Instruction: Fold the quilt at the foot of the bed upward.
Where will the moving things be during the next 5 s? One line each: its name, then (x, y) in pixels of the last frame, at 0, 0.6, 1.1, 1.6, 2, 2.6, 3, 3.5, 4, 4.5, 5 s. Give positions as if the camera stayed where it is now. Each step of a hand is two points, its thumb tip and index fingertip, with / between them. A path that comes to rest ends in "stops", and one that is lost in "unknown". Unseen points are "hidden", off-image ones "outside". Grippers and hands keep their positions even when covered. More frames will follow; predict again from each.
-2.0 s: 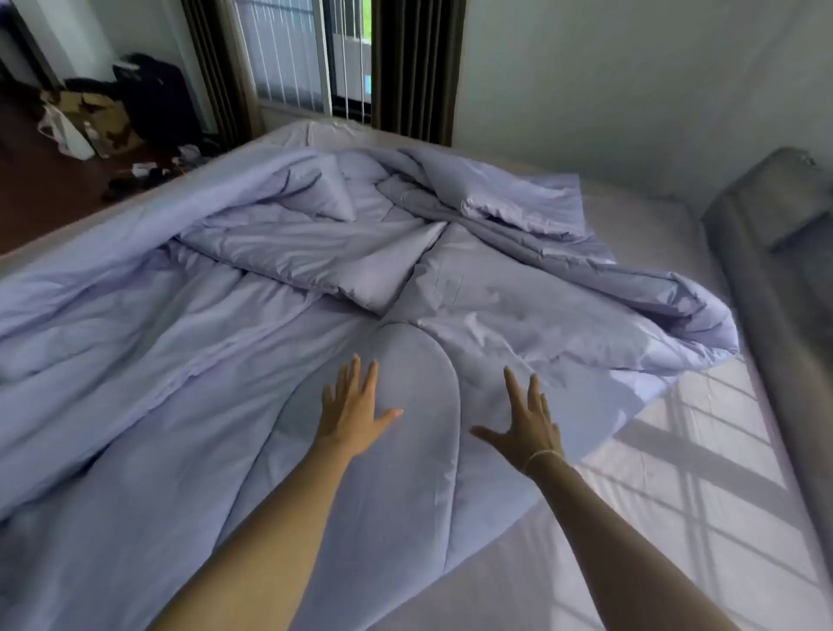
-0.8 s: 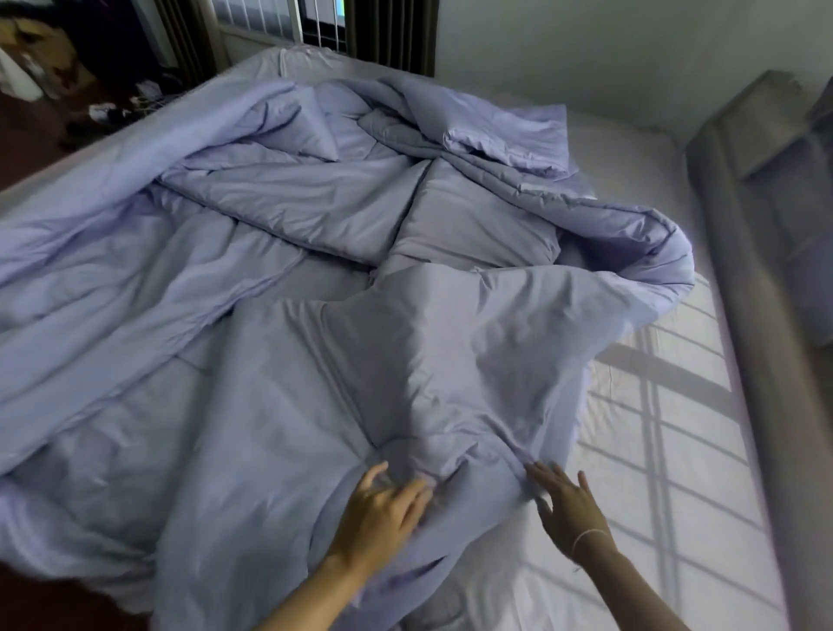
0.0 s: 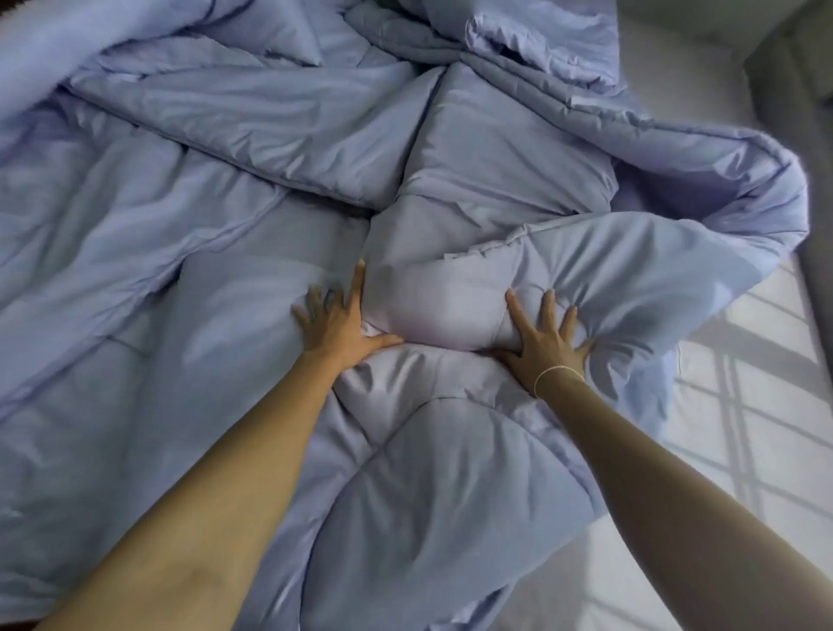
lavender quilt: (377, 286) (372, 344) (780, 626) outside (644, 587) (647, 553) (641, 548) (638, 548) (642, 533) (385, 352) (385, 352)
left hand: (402, 336)/(353, 260) (543, 481)/(530, 389) outside outside/(682, 598) outside/(674, 629) outside/(668, 610) outside outside outside outside/(668, 629) outside/(562, 567)
right hand: (490, 344)/(511, 291) (710, 495)/(669, 442) outside outside outside outside outside outside outside outside outside/(760, 616)

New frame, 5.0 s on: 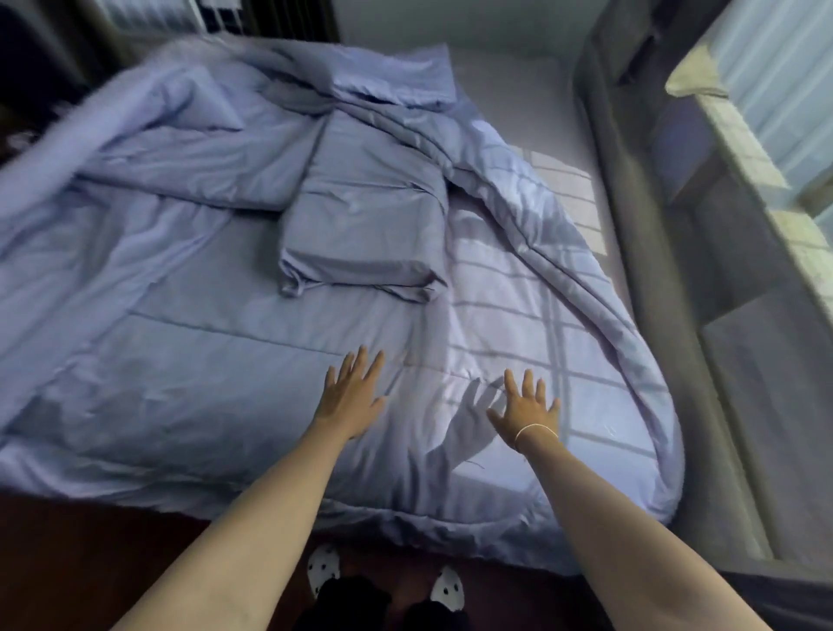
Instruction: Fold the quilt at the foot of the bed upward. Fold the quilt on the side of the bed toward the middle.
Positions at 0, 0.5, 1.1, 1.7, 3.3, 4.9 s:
lavender quilt: (325, 319) (325, 319) (325, 319) (325, 319) (238, 278) outside
left hand: (384, 391)/(378, 347) (143, 374)/(132, 343) outside outside (55, 241)/(76, 242) outside
right hand: (491, 407)/(509, 369) (262, 370)/(279, 331) (34, 340)/(63, 307) (46, 272)/(88, 235) (107, 291)/(140, 272) outside

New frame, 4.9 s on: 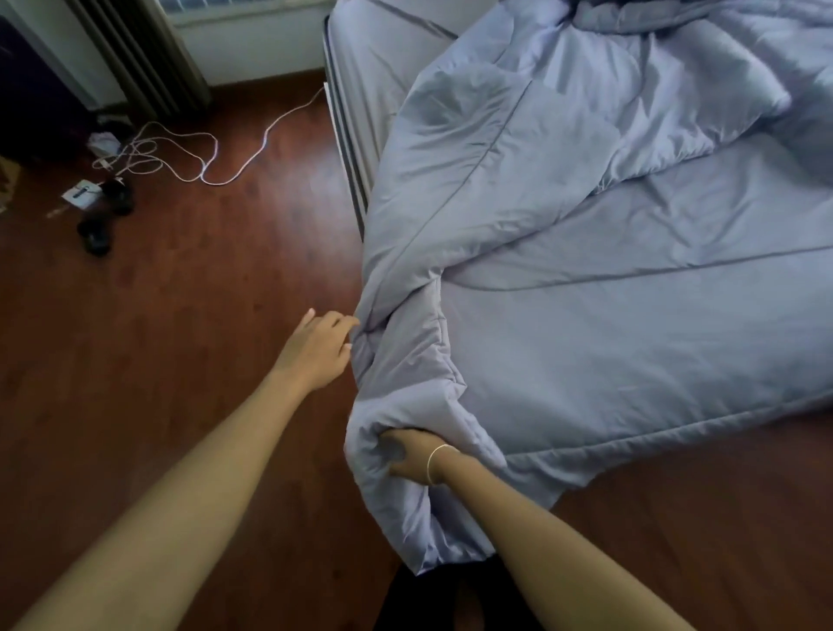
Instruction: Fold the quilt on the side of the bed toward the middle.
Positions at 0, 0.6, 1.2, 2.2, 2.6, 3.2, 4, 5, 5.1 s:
lavender quilt: (573, 247) (583, 261) (512, 286) (553, 259) (561, 218) (561, 218) (529, 153) (526, 165) (526, 161)
left hand: (347, 341)/(355, 317) (445, 341)/(465, 320) (249, 351)/(256, 351) (466, 372)/(474, 330) (382, 321)/(402, 292) (329, 213)/(346, 185) (346, 103)/(365, 85) (446, 80)/(453, 90) (443, 76)/(446, 87)
right hand: (369, 467)/(387, 449) (471, 407)/(490, 349) (402, 440)/(391, 406) (483, 402)/(501, 341) (477, 387)/(499, 351) (423, 197)/(471, 177) (376, 146)/(391, 133) (423, 140)/(457, 142) (423, 150)/(450, 149)

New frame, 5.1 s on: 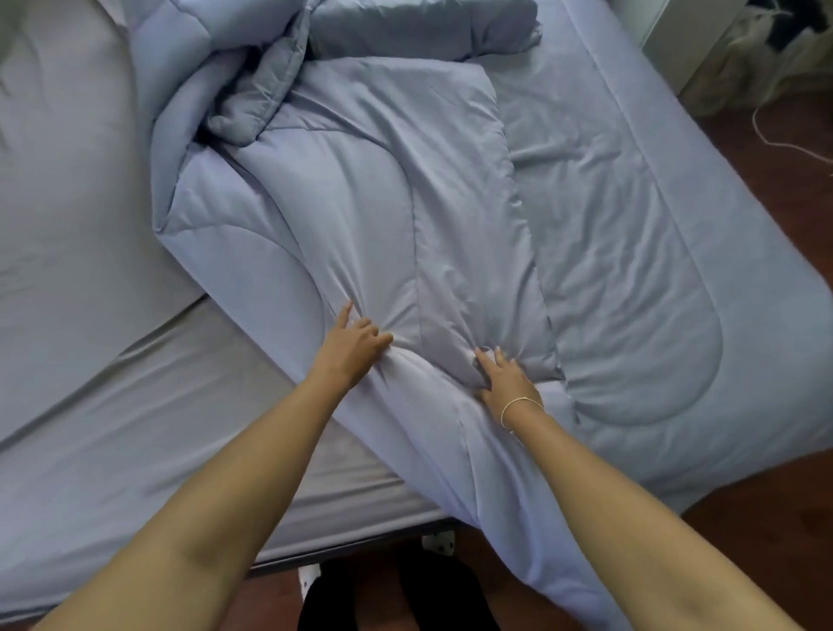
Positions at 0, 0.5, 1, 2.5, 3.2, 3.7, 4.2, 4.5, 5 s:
lavender quilt: (508, 260) (462, 259) (433, 244) (333, 304) (212, 316) (33, 365) (100, 373) (132, 393) (137, 364)
left hand: (364, 340)/(378, 340) (263, 458)/(283, 454) (323, 267)/(303, 207) (148, 367)/(155, 306) outside outside outside outside outside
right hand: (480, 392)/(479, 351) (406, 482)/(392, 485) (390, 297)/(431, 242) (215, 380)/(299, 351) (27, 436)/(63, 398) outside outside outside outside

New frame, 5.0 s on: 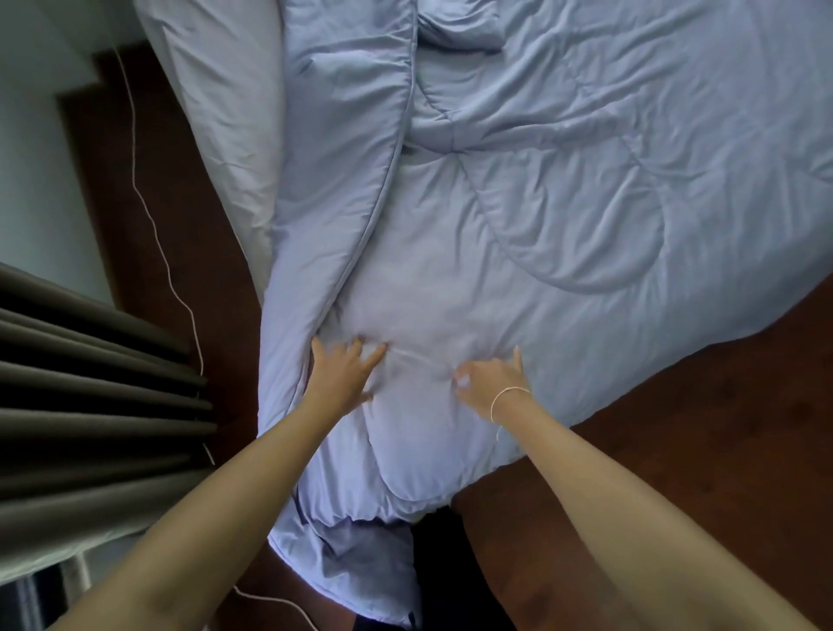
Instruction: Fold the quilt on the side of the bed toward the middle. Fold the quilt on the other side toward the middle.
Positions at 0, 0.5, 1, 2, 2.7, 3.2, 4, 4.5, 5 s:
lavender quilt: (521, 221) (489, 237) (455, 237) (431, 248) (404, 238) (395, 207) (389, 17) outside outside
left hand: (364, 416)/(378, 356) (253, 316)/(257, 304) (292, 322)/(274, 306) (296, 369)/(279, 333) (231, 318)/(234, 283) (182, 294)/(193, 270) (146, 73)/(159, 56) outside outside
right hand: (463, 383)/(456, 365) (446, 389)/(466, 317) (445, 390)/(465, 319) (442, 387)/(465, 317) (296, 417)/(295, 402) (301, 365)/(325, 321) (276, 83)/(313, 74) (278, 26)/(300, 42) (144, 35)/(151, 41)

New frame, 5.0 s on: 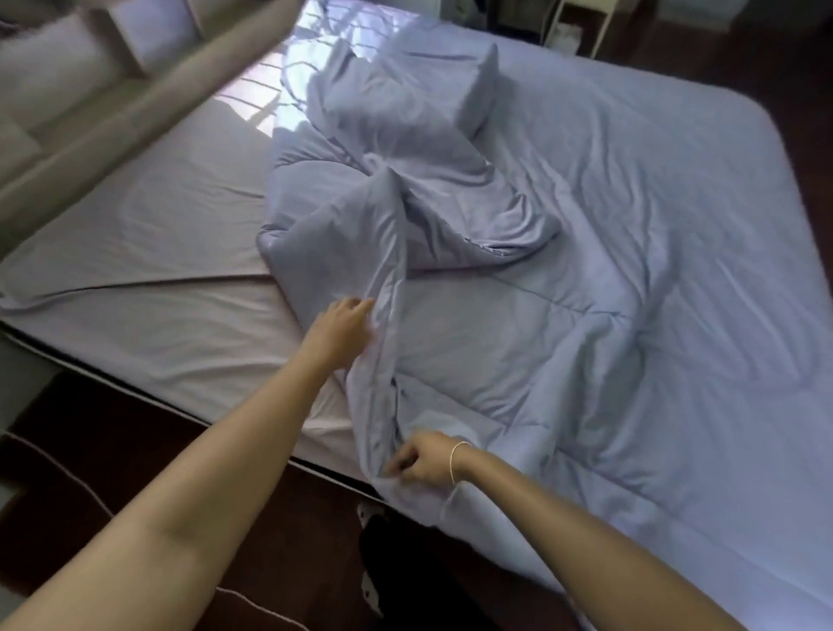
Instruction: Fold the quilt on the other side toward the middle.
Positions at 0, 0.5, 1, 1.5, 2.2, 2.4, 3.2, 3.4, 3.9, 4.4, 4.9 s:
lavender quilt: (560, 299) (511, 251) (442, 209) (454, 213) (425, 216) (387, 198) (298, 209) (316, 226) (195, 176) (149, 167) (95, 163)
left hand: (367, 325)/(369, 302) (343, 311)/(336, 319) (283, 245)/(281, 245) (363, 225)/(371, 197) (337, 226)/(338, 224) (256, 224)/(256, 225) (197, 235)/(215, 206) (186, 280)/(209, 246) outside/(30, 229) outside outside
right hand: (402, 478)/(389, 472) (414, 311)/(413, 304) (409, 246)/(429, 252) (415, 249)/(442, 236) (431, 274)/(445, 253) (369, 273)/(371, 256) (220, 265)/(265, 255) (214, 297)/(242, 278) (143, 236)/(162, 225) outside/(29, 190) outside

